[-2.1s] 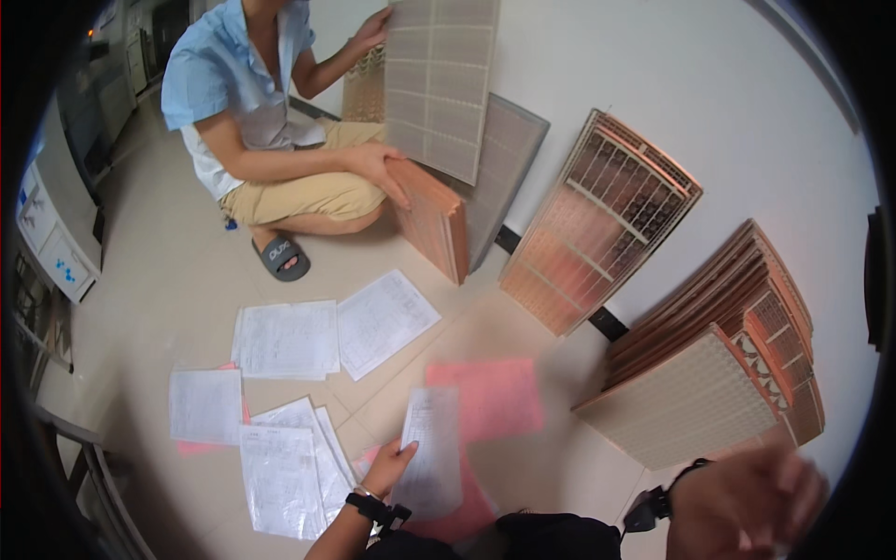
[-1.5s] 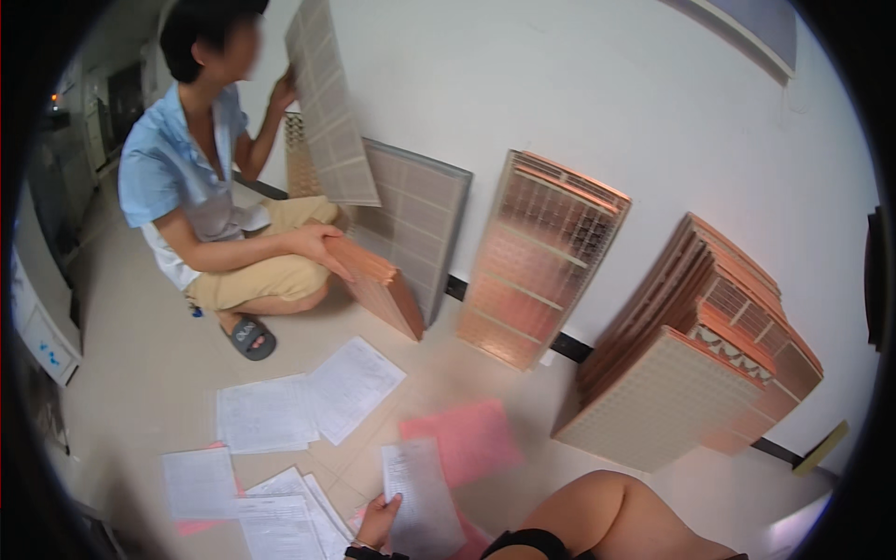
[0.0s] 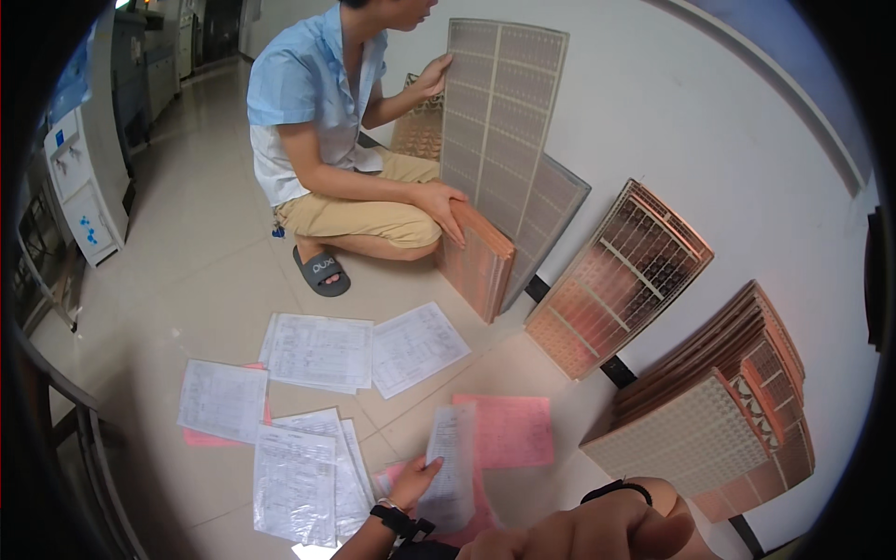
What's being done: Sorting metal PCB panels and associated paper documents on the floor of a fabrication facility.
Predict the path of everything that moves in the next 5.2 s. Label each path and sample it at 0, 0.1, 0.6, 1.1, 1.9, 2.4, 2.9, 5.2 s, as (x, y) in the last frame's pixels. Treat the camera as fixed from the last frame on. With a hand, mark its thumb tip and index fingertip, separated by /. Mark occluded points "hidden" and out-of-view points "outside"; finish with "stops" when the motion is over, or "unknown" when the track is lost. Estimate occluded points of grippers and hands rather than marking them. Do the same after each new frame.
white form in plastic sleeve: (451, 466) (451, 466) (449, 469) (450, 467) (449, 469) (448, 471) (447, 472) (586, 378)
left hand: (440, 460)/(446, 460) (440, 460)/(445, 459) (438, 462)/(445, 461) (435, 463)/(444, 462) (434, 464)/(442, 462) (432, 465)/(440, 464) (429, 465)/(435, 464) (584, 377)/(585, 377)
right hand: (687, 510)/outside (690, 515)/outside (716, 495)/outside (734, 501)/outside (718, 511)/outside (581, 489)/(581, 456) (731, 473)/(750, 454) (756, 407)/(761, 390)

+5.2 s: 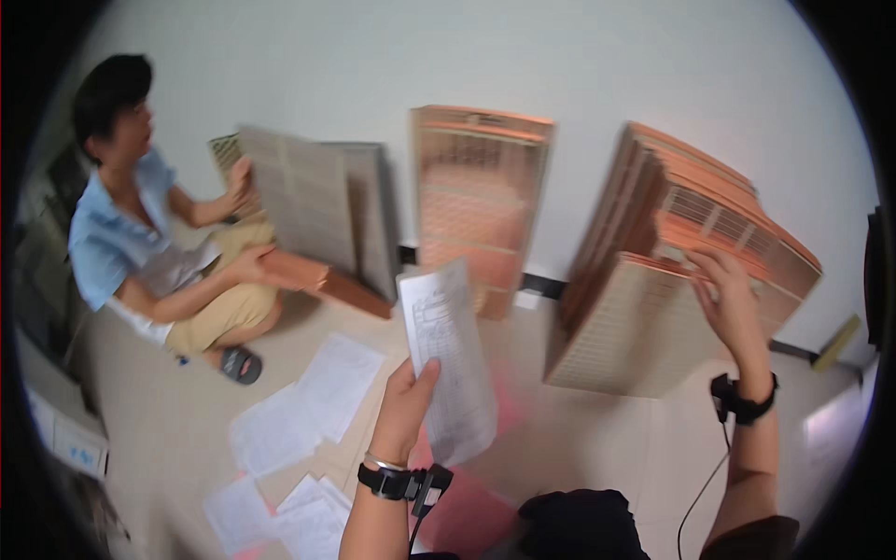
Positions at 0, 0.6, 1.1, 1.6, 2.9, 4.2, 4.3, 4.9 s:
white form in plastic sleeve: (448, 361) (469, 396) (463, 427) (470, 433) (377, 340) (379, 343) (382, 340) (397, 360)
bunch of beige patterned PCB panels: (641, 329) (641, 329) (649, 335) (638, 321) (570, 279) (564, 279) (568, 280) (617, 284)
left hand: (440, 365)/(451, 357) (449, 393)/(456, 389) (454, 426)/(454, 424) (454, 418)/(457, 419) (412, 381)/(416, 358) (411, 380)/(416, 359) (412, 380)/(417, 358) (363, 375)/(367, 370)
right hand: (699, 284)/(695, 261) (673, 307)/(675, 278) (682, 325)/(687, 302) (720, 286)/(720, 293) (753, 236)/(736, 228) unknown

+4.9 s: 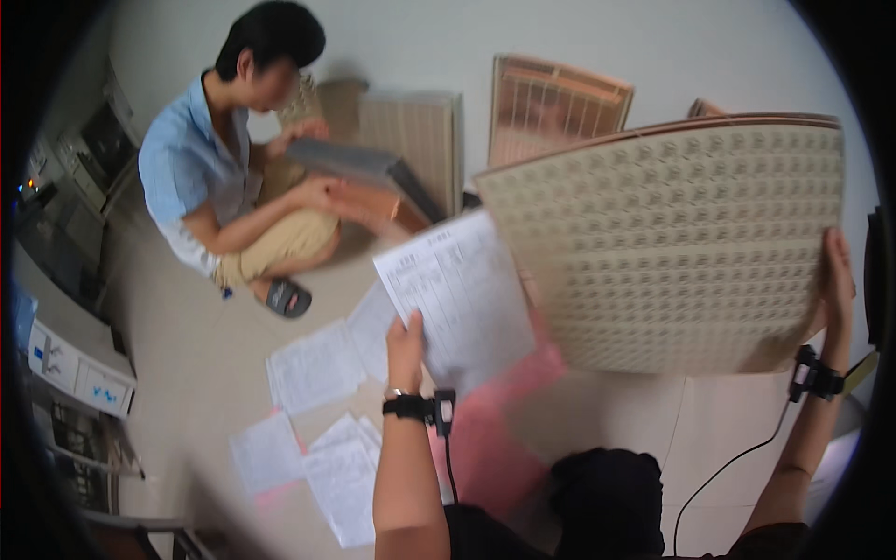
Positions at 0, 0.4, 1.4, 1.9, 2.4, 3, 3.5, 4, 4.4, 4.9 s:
white form in plastic sleeve: (455, 301) (358, 330) (420, 441) (469, 436) (548, 421) (567, 376) (567, 410) (540, 392) stops
bunch of beige patterned PCB panels: (672, 249) (714, 323) (681, 325) (699, 311) stops
pink form sheet: (494, 465) (494, 465) (494, 465) (494, 465) (494, 465) (484, 456) (488, 456) (509, 462) (519, 480) (520, 481)
white form in plastic sleeve: hidden hidden hidden hidden hidden hidden (440, 397) (440, 397) (437, 438) (435, 437)
left hand: (418, 313)/(422, 310) (336, 339)/(340, 336) (399, 451)/(401, 441) (468, 455)/(473, 452) (436, 469)/(433, 464) (433, 464)/(423, 461) (445, 469)/(444, 469) (479, 481)/(474, 480) (431, 470)/(427, 469) (444, 467)/(440, 468)
right hand: (830, 235)/(818, 223) (777, 278)/(779, 259) (682, 262)/(669, 241) (513, 406)/(492, 385) (603, 396)/(603, 392) (622, 362)/(624, 363) (616, 384)/(613, 381) (526, 429)/(508, 408) (527, 434)/(518, 440) (532, 436)/(519, 442)

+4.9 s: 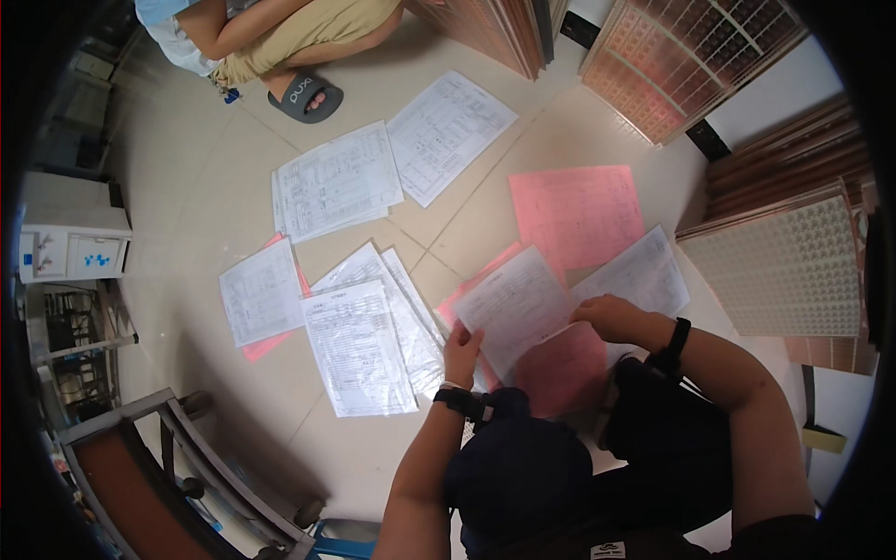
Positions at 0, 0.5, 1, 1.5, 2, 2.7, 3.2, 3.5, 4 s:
pink form sheet: (560, 371) (574, 374) (556, 373) (564, 382) (571, 392) (562, 376) (560, 370) stops
white form in plastic sleeve: (515, 311) (549, 342) hidden hidden hidden hidden hidden hidden hidden
pink form sheet: (455, 305) (455, 305) (533, 311) (556, 347) (558, 375) hidden hidden hidden hidden
pink form sheet: hidden (469, 313) (469, 313) (469, 313) (536, 329) (551, 327) (545, 321) (543, 322) (548, 340)
white form in plastic sleeve: hidden hidden hidden hidden (493, 330) (496, 330) (502, 320) (491, 303) (395, 284)
left hand: (476, 329)/(469, 328) (531, 357)/(532, 353) (511, 352)/(510, 347) (473, 347)/(465, 342) (526, 360)/(525, 352) (461, 329)/(453, 329) (467, 311)/(461, 314) (444, 278)/(443, 275) (316, 285)/(313, 279)
right hand: (594, 321)/(576, 324) (587, 321)/(579, 322) (583, 320)/(566, 309) (595, 327)/(589, 324) (592, 324)/(584, 320) (603, 313)/(598, 310) (603, 308)/(599, 306) (603, 309)/(599, 305) (590, 307)/(587, 304)

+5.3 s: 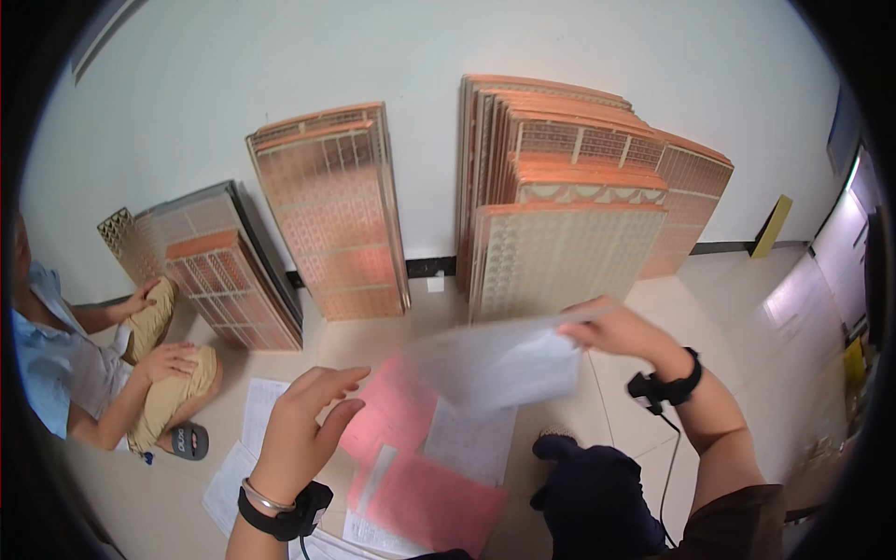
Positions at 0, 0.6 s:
bunch of beige patterned PCB panels: (564, 263) (555, 290)
white form in plastic sleeve: (497, 364) (620, 125)
left hand: (355, 403)/(363, 372) (487, 218)/(461, 222)
right hand: (565, 331)/(569, 330) (680, 166)/(669, 179)

